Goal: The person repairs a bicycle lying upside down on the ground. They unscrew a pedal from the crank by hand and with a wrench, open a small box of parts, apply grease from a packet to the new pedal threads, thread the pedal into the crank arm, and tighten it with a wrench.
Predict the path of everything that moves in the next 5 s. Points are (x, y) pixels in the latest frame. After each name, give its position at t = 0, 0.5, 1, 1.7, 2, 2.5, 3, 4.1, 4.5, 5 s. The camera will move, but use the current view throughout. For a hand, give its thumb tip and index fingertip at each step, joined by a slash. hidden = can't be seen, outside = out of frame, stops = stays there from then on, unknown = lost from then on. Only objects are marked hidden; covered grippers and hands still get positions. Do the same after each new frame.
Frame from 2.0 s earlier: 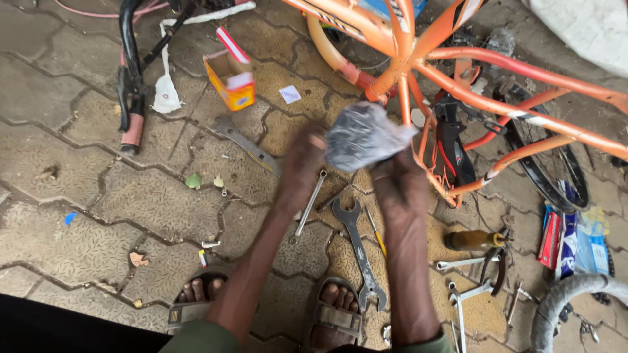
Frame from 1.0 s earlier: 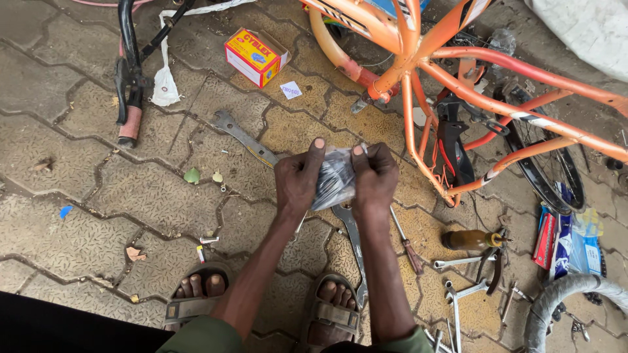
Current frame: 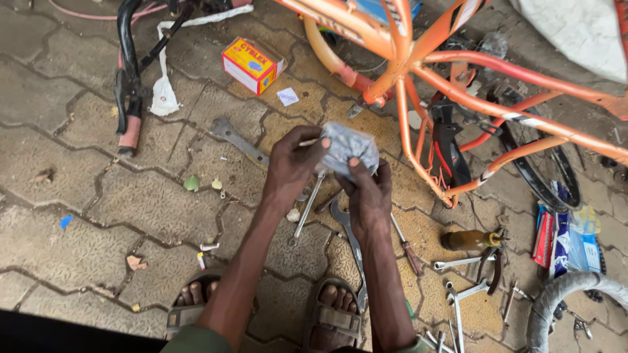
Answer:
clear plastic bag: (348, 150) (328, 161) (238, 140) (226, 133) stops
black pedal: hidden hidden (352, 176) (333, 172) (351, 185) (420, 139) (534, 135) (494, 163) hidden outside
black pedal: hidden hidden (329, 177) (320, 170) (309, 176) (340, 175) (374, 175) stops
left hand: (325, 138)/(320, 133) (307, 132)/(307, 137) (227, 116)/(181, 119) (308, 147)/(331, 144) (298, 154)/(299, 155) (382, 113)/(378, 105) outside outside (443, 37)/(412, 4) outside
right hand: (354, 161)/(362, 153) (358, 167)/(336, 160) (362, 170)/(353, 162) (307, 203)/(345, 143) (354, 179)/(366, 174) (412, 143)/(412, 126) (557, 122)/(544, 109) (504, 137)/(494, 139) unknown

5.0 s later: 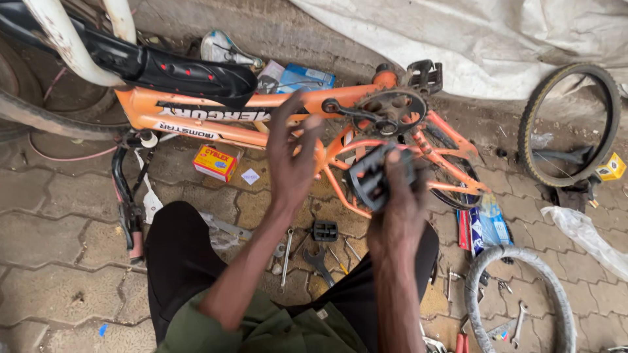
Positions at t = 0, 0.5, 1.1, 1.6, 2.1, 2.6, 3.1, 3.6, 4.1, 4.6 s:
black pedal: (380, 176) (353, 214) (346, 196) (348, 194) (346, 197) (345, 196) (356, 197) (359, 198) stops
left hand: (315, 122)/(308, 106) (346, 158)/(347, 158) (341, 158)/(345, 166) (347, 167)/(348, 164) (349, 170)/(349, 163) (343, 167)/(347, 163) (355, 165)/(360, 165) (361, 167)/(364, 166) stops
right hand: (395, 157)/(397, 151) (353, 207)/(359, 189) (357, 185)/(361, 183) (353, 180)/(357, 178) (353, 180)/(354, 176) (351, 179)/(352, 176) (368, 185)/(365, 178) (369, 181)/(368, 176) (372, 182)/(376, 176) (371, 181)/(386, 172)

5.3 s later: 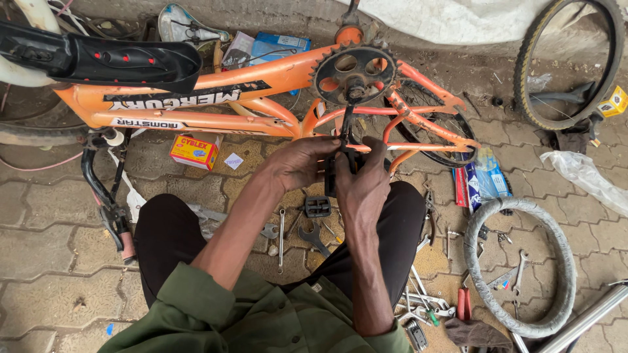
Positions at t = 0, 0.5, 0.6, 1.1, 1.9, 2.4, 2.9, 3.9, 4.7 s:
black pedal: (336, 173) (342, 174) (337, 173) (338, 174) (342, 174) (339, 174) (352, 174) stops
crankset with black chainring: (354, 76) (354, 76) (354, 75) (354, 76) (354, 76) (348, 86) (340, 98) (352, 75) (355, 75)
silver open-end wrench: (424, 243) (424, 243) (424, 243) (424, 243) (424, 243) (424, 243) (424, 243) (467, 225) hidden
left hand: (337, 144)/(342, 144) (337, 146)/(341, 143) (339, 145)/(343, 144) (344, 143)/(347, 144) (345, 144)/(348, 142) (343, 148)/(345, 134) (360, 155)/(352, 140) stops
right hand: (343, 155)/(366, 143) (346, 154)/(351, 148) (346, 154)/(352, 148) (345, 154)/(353, 150) (350, 153)/(372, 145) (356, 146)/(358, 147) (446, 223)/(446, 228) (480, 227)/(479, 227) (359, 174)/(350, 168)

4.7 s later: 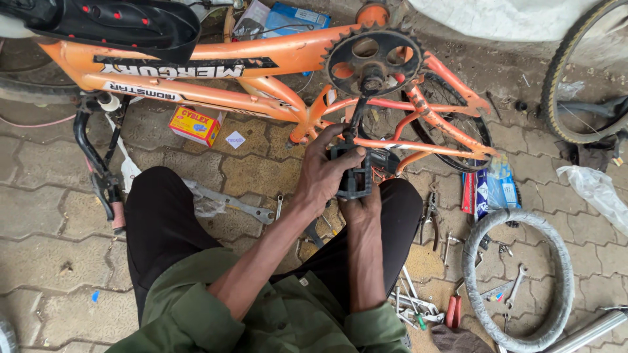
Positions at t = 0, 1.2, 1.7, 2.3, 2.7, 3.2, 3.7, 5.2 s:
silver open-end wrench: hidden (363, 121) (377, 154) (281, 115) (379, 153) (304, 113) (398, 150) (372, 148)
left hand: (363, 153)/(354, 130) (344, 149)/(349, 135) (357, 151)/(353, 129) (341, 146)/(350, 135) (357, 150)/(349, 127) (342, 143)/(347, 134) (355, 152)/(349, 129) (353, 152)/(348, 129)
right hand: (364, 170)/(356, 162) (348, 133)/(357, 123) (395, 156)/(390, 153) (292, 136)/(293, 122) (403, 152)/(400, 146) (314, 129)/(317, 111) (416, 144)/(422, 144) (392, 148)/(388, 142)

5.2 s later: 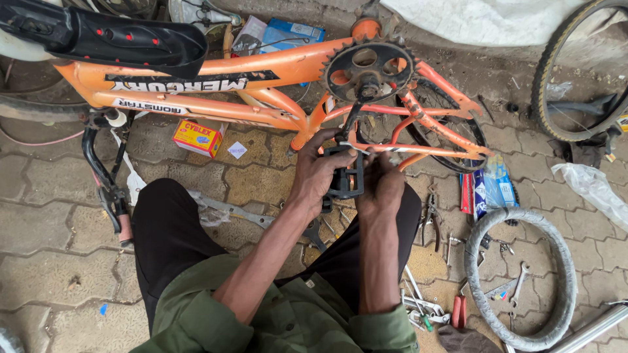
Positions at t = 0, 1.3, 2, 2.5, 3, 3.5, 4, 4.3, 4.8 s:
silver open-end wrench: (371, 152) hidden (362, 136) (358, 135) (368, 139) (376, 141) (371, 139) (368, 137) (381, 143)
right hand: (390, 151)/(386, 145) (370, 157)/(360, 152) (371, 121)/(389, 106) (364, 109)/(374, 85) (360, 121)/(365, 105) (397, 131)/(394, 132) (371, 164)/(364, 162) (387, 120)/(395, 117) (342, 166)/(336, 166)

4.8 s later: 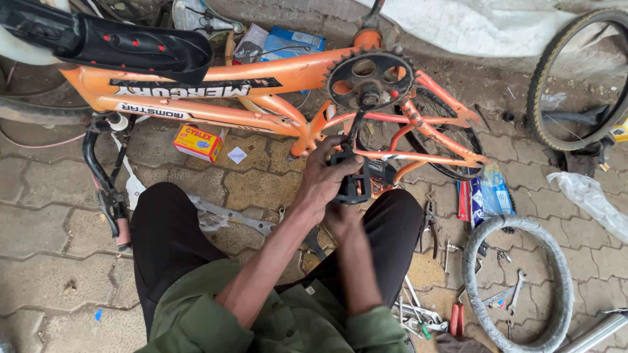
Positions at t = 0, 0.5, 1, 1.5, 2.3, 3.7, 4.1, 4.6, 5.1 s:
silver open-end wrench: (381, 150) (391, 155) (377, 138) (376, 139) (316, 136) (317, 133) (310, 145) (303, 160) (301, 136)
left hand: (361, 161)/(352, 143) (362, 162)/(351, 142) (362, 161)/(352, 142) (360, 162)/(351, 144) (356, 159)/(341, 132) (342, 156)/(333, 134) (343, 157)/(337, 131) (305, 186)/(283, 184) (348, 157)/(332, 137)
right hand: (341, 171)/(335, 171) (422, 150)/(419, 152) (396, 110)/(408, 112) (395, 127)/(394, 128) (332, 176)/(324, 169) (316, 174)/(310, 174) (341, 133)/(350, 119) (314, 164)/(299, 171) (352, 172)/(341, 168)

